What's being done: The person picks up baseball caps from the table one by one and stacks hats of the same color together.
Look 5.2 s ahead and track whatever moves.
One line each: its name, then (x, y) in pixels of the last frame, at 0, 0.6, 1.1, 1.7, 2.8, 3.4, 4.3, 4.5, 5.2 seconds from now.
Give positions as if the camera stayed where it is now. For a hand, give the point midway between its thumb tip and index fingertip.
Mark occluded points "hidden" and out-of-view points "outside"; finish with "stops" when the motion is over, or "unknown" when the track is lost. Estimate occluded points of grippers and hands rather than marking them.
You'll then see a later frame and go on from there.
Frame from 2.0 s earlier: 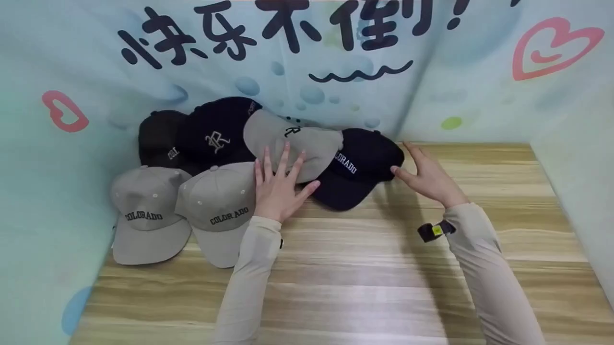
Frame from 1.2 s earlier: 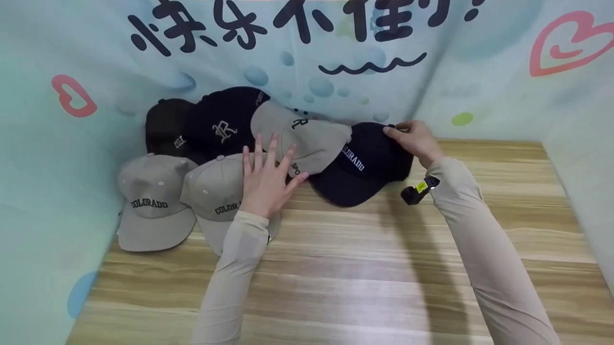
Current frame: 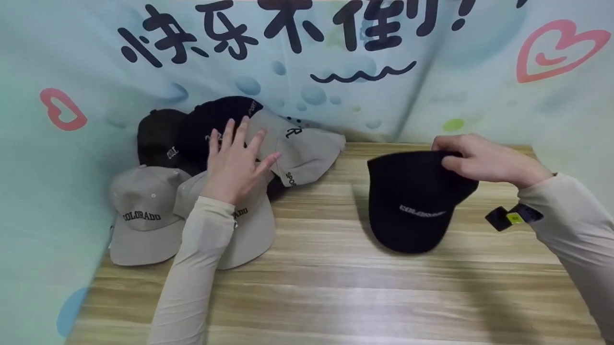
navy COLORADO cap: (417, 198) (418, 231) (415, 232) (415, 232) (406, 215) (404, 208) stops
navy cap with R logo: (206, 125) (206, 125) (206, 125) (206, 125) (225, 120) (226, 116) (236, 102) (251, 106) (288, 116)
left hand: (270, 134) (232, 107) (217, 104) (213, 105) (208, 101) (215, 95) (244, 71) (261, 72) (292, 78)
right hand: (437, 155) (427, 175) (426, 171) (431, 211) (415, 195) (411, 189) (410, 187) (413, 186) (425, 190)

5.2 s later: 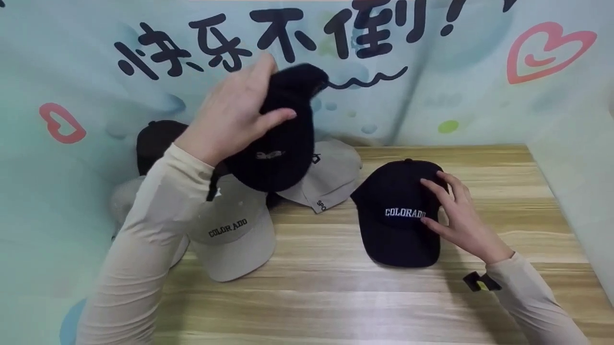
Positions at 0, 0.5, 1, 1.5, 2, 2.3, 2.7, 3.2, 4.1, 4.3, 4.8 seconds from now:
navy cap with R logo: (276, 132) (350, 194) (405, 212) (413, 214) (410, 219) (408, 218) (406, 217) (405, 216) (420, 210) stops
left hand: (284, 89) (363, 157) (419, 193) (435, 173) (421, 168) (414, 168) (397, 167) (321, 161) (237, 174) (228, 178) (223, 181)
right hand: (421, 193) (436, 195) (461, 201) (446, 218) (420, 230) (408, 232) (402, 225) (394, 207) (404, 194) (389, 183) (357, 165)

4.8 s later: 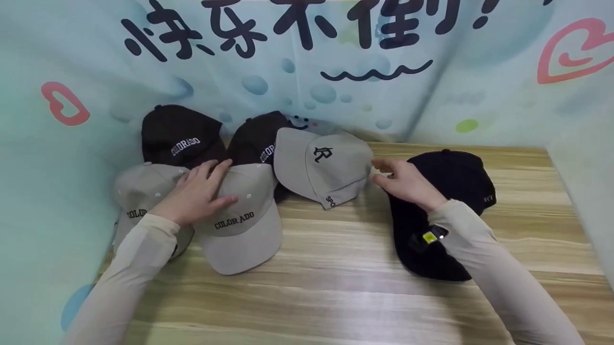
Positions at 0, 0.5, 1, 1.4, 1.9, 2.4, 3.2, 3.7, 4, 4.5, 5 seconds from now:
grey cap with R logo: (323, 166) (324, 166) (322, 165) (335, 165) (339, 175) (342, 189) (338, 204) (347, 205) stops
grey COLORADO cap: (236, 218) (232, 216) (224, 216) (223, 216) (222, 216) (222, 216) (222, 215) (223, 213) (221, 207) (219, 199) (223, 193)
left hand: (232, 172) (226, 171) (212, 170) (210, 169) (211, 168) (212, 170) (212, 170) (214, 170) (214, 169) (220, 165) (227, 163)
right hand: (371, 162) (365, 154) (362, 143) (355, 124) (355, 138) (365, 144) (342, 149) (353, 144) (366, 148) (388, 162) (400, 173)

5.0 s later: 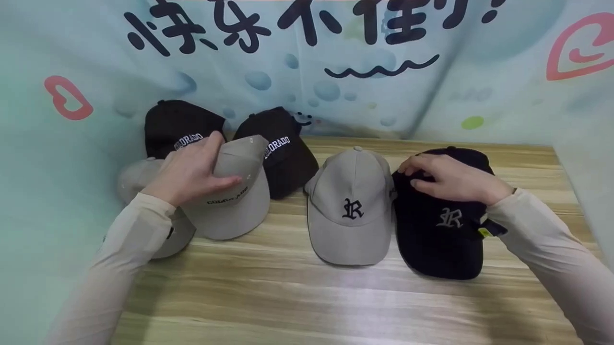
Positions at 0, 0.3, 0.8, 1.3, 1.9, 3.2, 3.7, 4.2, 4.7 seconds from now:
grey COLORADO cap: (226, 189) (237, 190) (256, 195) (276, 206) (321, 221) (354, 220) stops
left hand: (230, 159) (238, 161) (258, 169) (282, 182) (327, 199) (365, 176) (370, 175) (360, 173) (301, 155)
right hand: (404, 171) (410, 173) (433, 178) (445, 187) (449, 190) (448, 192) (444, 193) (443, 194) (423, 212)

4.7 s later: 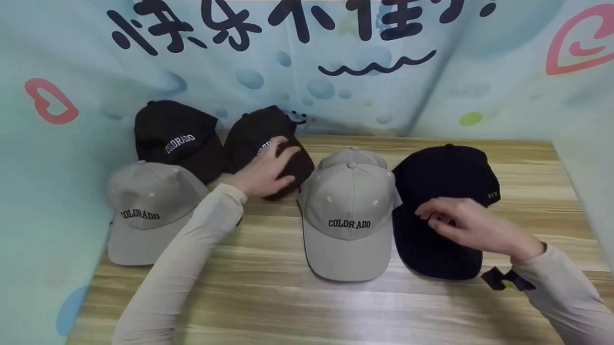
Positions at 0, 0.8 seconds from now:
left hand: (296, 156) (265, 127)
right hand: (421, 212) (371, 259)

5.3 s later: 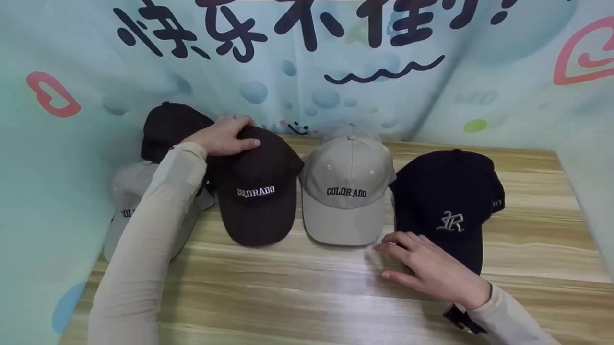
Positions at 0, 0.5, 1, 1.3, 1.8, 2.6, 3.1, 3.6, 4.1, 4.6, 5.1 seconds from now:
grey COLORADO cap: (139, 206) (139, 206) (139, 206) (155, 216) (162, 187) (220, 184) (303, 207) (351, 210) (350, 201) stops
left hand: (256, 129) (247, 126) (171, 153) (150, 159) (138, 133) (201, 115) (299, 157) (357, 161) (372, 157) (370, 155) (374, 171)
right hand: (377, 255) (380, 256) (387, 258) (389, 259) (392, 260) (397, 254) stops

